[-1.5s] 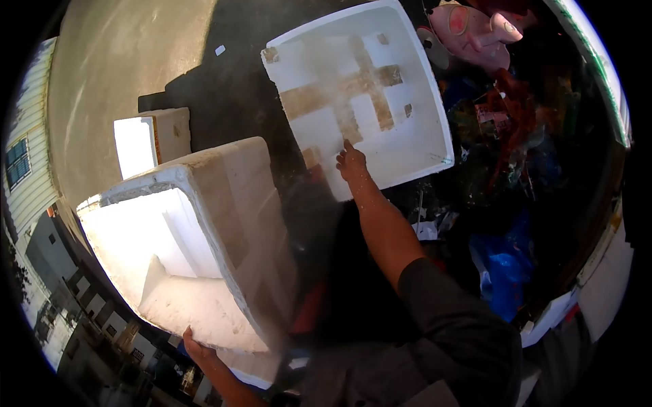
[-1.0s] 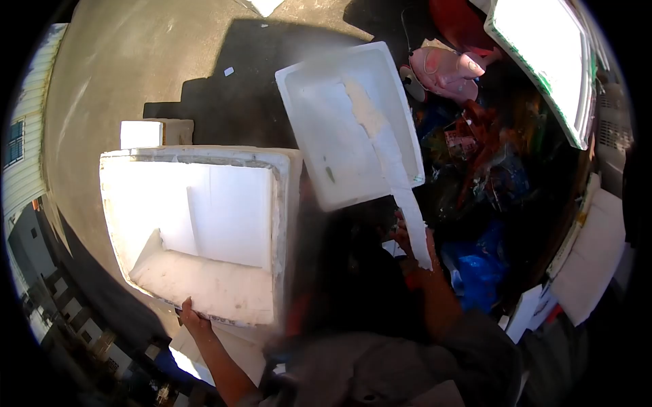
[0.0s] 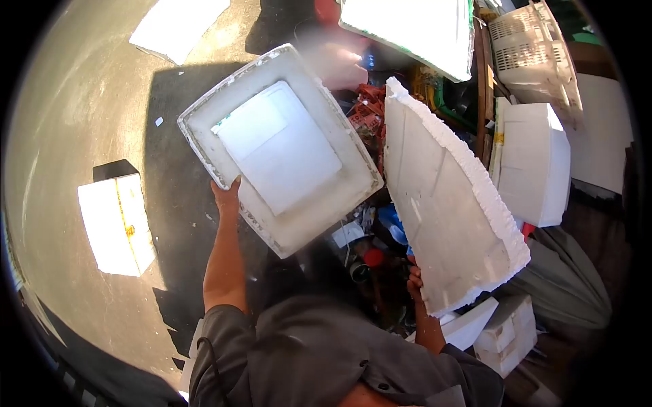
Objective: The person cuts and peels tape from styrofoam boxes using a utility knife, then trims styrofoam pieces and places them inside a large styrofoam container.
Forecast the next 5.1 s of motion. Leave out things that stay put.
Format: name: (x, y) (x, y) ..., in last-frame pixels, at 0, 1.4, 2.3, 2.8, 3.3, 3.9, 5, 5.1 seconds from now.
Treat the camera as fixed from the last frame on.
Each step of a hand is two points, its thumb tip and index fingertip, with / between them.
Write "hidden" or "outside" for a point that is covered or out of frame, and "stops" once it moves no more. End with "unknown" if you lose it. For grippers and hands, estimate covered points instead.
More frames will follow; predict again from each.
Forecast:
taped styrofoam panel: (448, 198) (503, 256) stops
narrow styrofoam strip: hidden (471, 281) (452, 280) (391, 254) (325, 230) (316, 197) (305, 194) (306, 193)
small narrow styrofoam chunk: hidden hidden hidden hidden hidden (268, 247) (259, 230) (259, 228)
left hand: (237, 178)/(213, 180) (298, 209)/(279, 209) (421, 266)/(413, 256) (353, 278)/(336, 267) (281, 259)/(268, 258) (272, 234)/(267, 235) (264, 223)/(258, 224) (266, 222)/(259, 222)
right hand: (433, 265)/(413, 256) (484, 297)/(478, 290) (465, 285)/(463, 280) (391, 249)/(389, 243) (320, 231)/(320, 227) (308, 207)/(309, 208) (296, 201)/(294, 199) (293, 202)/(294, 200)

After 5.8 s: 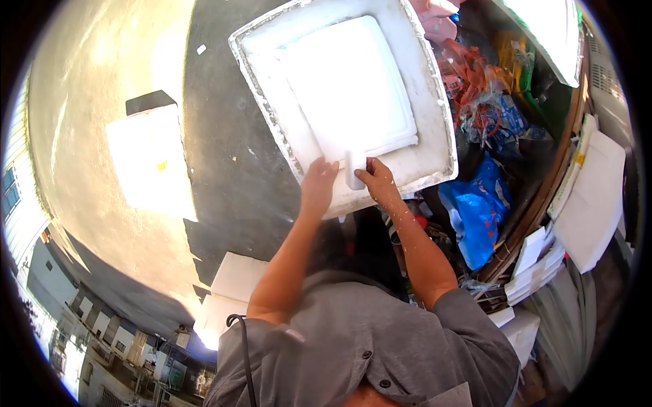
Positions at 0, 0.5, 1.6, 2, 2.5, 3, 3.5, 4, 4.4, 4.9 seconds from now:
large styrofoam container: (344, 100) (343, 105) (323, 87) (337, 95) stops
small narrow styrofoam chunk: (356, 169) (336, 126) hidden hidden hidden hidden hidden hidden hidden hidden
wide flat styrofoam strip: (530, 251) (530, 251) (530, 251) (530, 252) (508, 262) (478, 258) (471, 254) (467, 246) (438, 228) (357, 200)
red and black utility knife: (445, 334) (445, 334) (445, 334) (445, 334) (445, 334) (445, 334) (445, 334) (445, 334) (445, 335) (480, 342)
left hand: (332, 165)/(320, 160) (294, 151)/(284, 146) (289, 150)/(279, 148) (318, 168)/(306, 164) (425, 224)/(415, 211) (423, 254)/(417, 241) (435, 259)/(425, 238) (437, 250)/(427, 236) (399, 233)/(385, 217) (316, 208)/(303, 195)
right hand: (358, 173)/(360, 166) (328, 139)/(336, 130) (496, 268)/(493, 264) (524, 252)/(517, 246) (477, 264)/(475, 256) (449, 263)/(447, 254) (441, 271)/(439, 259) (457, 342)/(454, 343) (446, 333)/(442, 334) (479, 338)/(479, 337)

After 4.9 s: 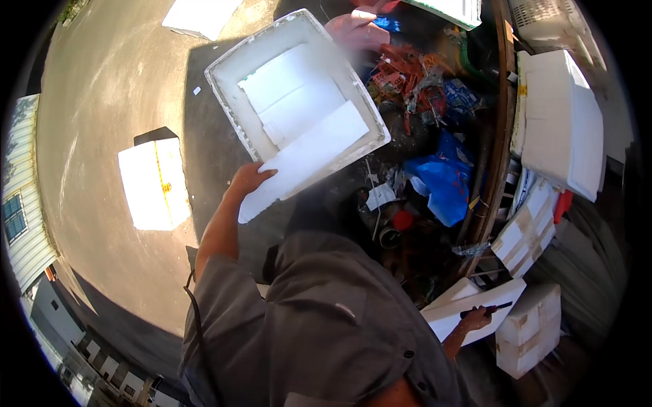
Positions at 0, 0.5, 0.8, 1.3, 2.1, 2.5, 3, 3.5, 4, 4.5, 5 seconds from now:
wide flat styrofoam strip: (304, 160) (287, 152) (277, 156) (271, 156) (278, 156) (300, 141) (301, 105) (298, 117) (296, 118) (294, 104) (294, 104)
short rectangular styrofoam piece: hidden hidden hidden hidden hidden (277, 201) (288, 191) (291, 192) (300, 173) (324, 118) (321, 122)
red and black utility knife: (486, 310) (363, 173) (310, 159) (272, 160) (324, 168) (321, 152) (309, 122) (307, 120) (319, 121) (352, 129) (352, 138)
left hand: (274, 172)/(267, 168) (263, 166)/(257, 163) (260, 166)/(254, 164) (258, 164)/(254, 163) (259, 169)/(256, 168) (253, 174)/(255, 176) (263, 167)/(266, 168) (266, 164)/(266, 166) (275, 146)/(273, 150) (325, 102)/(316, 97) (292, 116)/(280, 107)
right hand: (483, 306)/(485, 307) (361, 177)/(361, 180) (311, 169)/(316, 169) (275, 169)/(282, 168) (319, 164)/(323, 168) (318, 142)/(319, 145) (306, 115)/(313, 117) (303, 114)/(307, 117) (318, 115)/(319, 119) (352, 131)/(352, 131) (350, 140)/(351, 140)

